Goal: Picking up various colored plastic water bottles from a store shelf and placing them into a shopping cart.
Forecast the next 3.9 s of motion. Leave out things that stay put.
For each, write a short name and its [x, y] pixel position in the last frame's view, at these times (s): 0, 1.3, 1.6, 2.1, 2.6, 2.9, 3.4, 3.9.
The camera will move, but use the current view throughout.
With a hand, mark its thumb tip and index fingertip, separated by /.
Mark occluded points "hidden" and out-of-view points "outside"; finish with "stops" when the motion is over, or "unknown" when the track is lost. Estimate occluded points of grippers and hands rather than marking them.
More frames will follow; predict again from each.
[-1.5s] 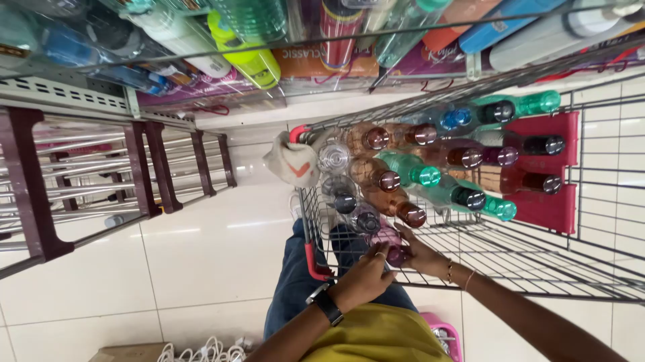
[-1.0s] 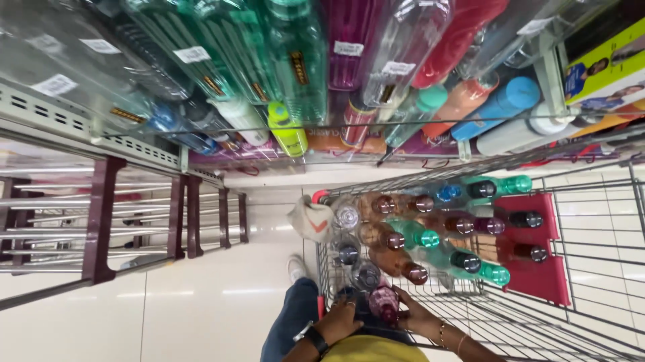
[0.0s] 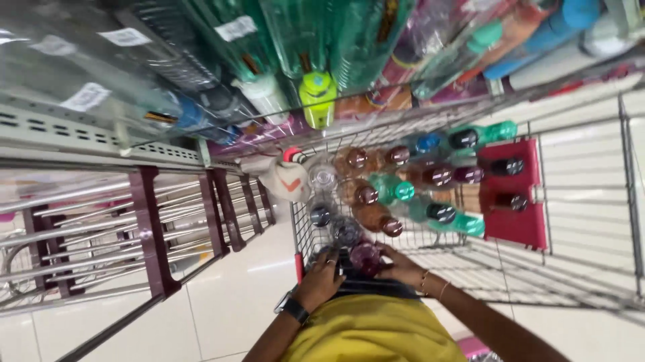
green ribbed bottle: hidden hidden hidden hidden hidden [456, 187] [429, 257] [404, 250]
right hand: [377, 278]/[374, 246] outside outside unknown

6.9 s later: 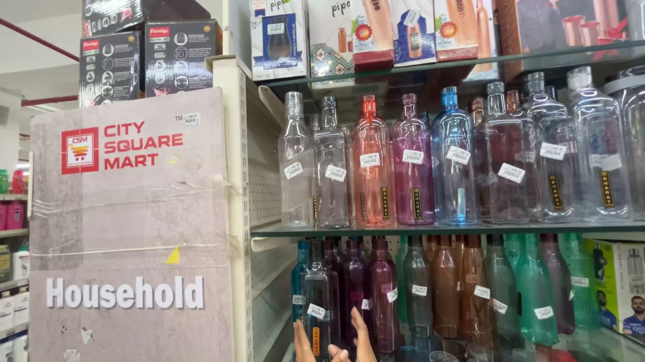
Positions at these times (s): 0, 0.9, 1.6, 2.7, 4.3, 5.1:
smoky grey square bottle: [319, 302] [327, 293] [385, 319] outside outside outside
left hand: [333, 344]/[296, 325] [338, 328]/[316, 304] outside/[365, 323] outside outside outside
right hand: [336, 344]/[358, 310] [332, 326]/[342, 303] outside/[413, 328] outside outside outside

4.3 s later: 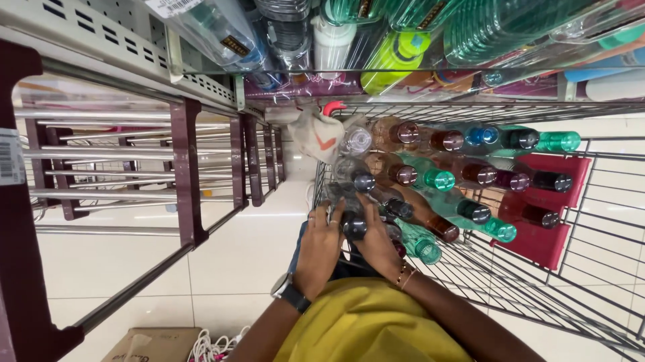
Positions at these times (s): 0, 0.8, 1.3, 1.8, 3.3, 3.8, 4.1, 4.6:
left hand: [343, 235]/[340, 199] [343, 220]/[338, 183] unknown
right hand: [349, 234]/[360, 194] [349, 221]/[357, 187] unknown

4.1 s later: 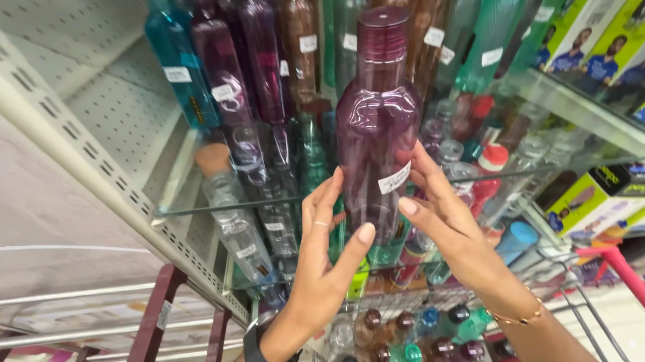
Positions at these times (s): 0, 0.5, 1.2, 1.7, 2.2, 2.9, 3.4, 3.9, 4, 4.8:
round plum bottle: [377, 136] [405, 228] [441, 343] outside outside outside hidden hidden hidden hidden
left hand: [368, 230]/[337, 170] [397, 321]/[366, 256] outside/[412, 348] outside outside outside [385, 334]/[363, 301] [350, 233]/[317, 204] [339, 201]/[295, 166] [290, 82]/[252, 67]
right hand: [407, 202]/[415, 143] [430, 301]/[438, 244] outside/[456, 344] outside outside outside [379, 321]/[409, 282] [340, 212]/[378, 170] [335, 202]/[375, 160] [280, 79]/[309, 51]

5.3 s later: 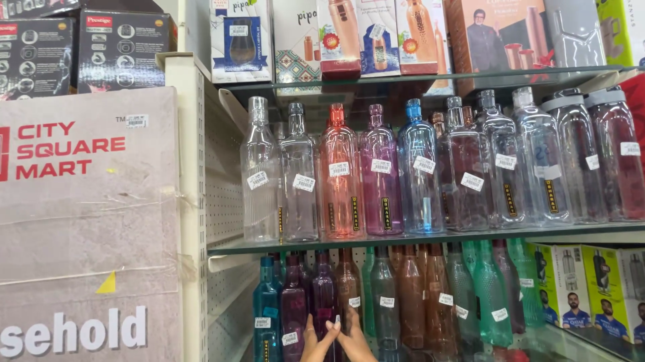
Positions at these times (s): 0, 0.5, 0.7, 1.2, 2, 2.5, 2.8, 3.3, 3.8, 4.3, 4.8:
dark purple bottle: [324, 300] [327, 299] [329, 301] [335, 305] [340, 323] [363, 321] [383, 351] outside outside outside outside
left hand: [337, 326]/[308, 317] [336, 322]/[312, 315] [338, 323]/[313, 316] [347, 342]/[318, 329] [354, 360]/[317, 344] outside/[336, 351] outside outside outside outside outside
right hand: [329, 323]/[348, 304] [327, 318]/[345, 305] [329, 318]/[346, 305] [338, 337]/[355, 315] [347, 351]/[360, 328] outside/[389, 335] outside outside outside outside outside

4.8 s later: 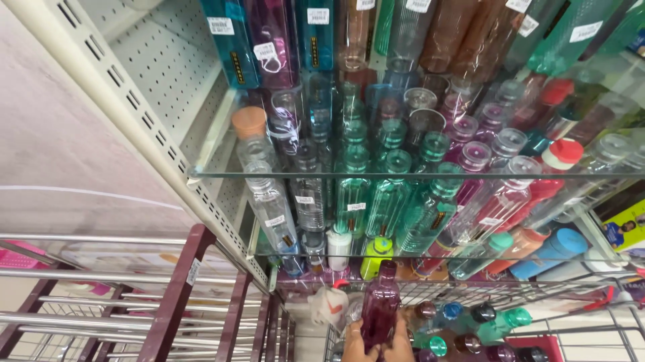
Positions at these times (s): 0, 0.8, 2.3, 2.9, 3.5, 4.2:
square purple bottle: [272, 42] [272, 42] [272, 42] outside outside outside
left hand: [377, 346]/[359, 318] [377, 317]/[356, 296] [317, 43]/[269, 4] [284, 41]/[260, 31] [289, 35]/[271, 32] [288, 30]/[277, 35]
right hand: [385, 342]/[396, 305] [384, 315]/[404, 293] [322, 32]/outside [294, 37]/[328, 15] [297, 44]/[316, 29] [308, 30]/[328, 21]

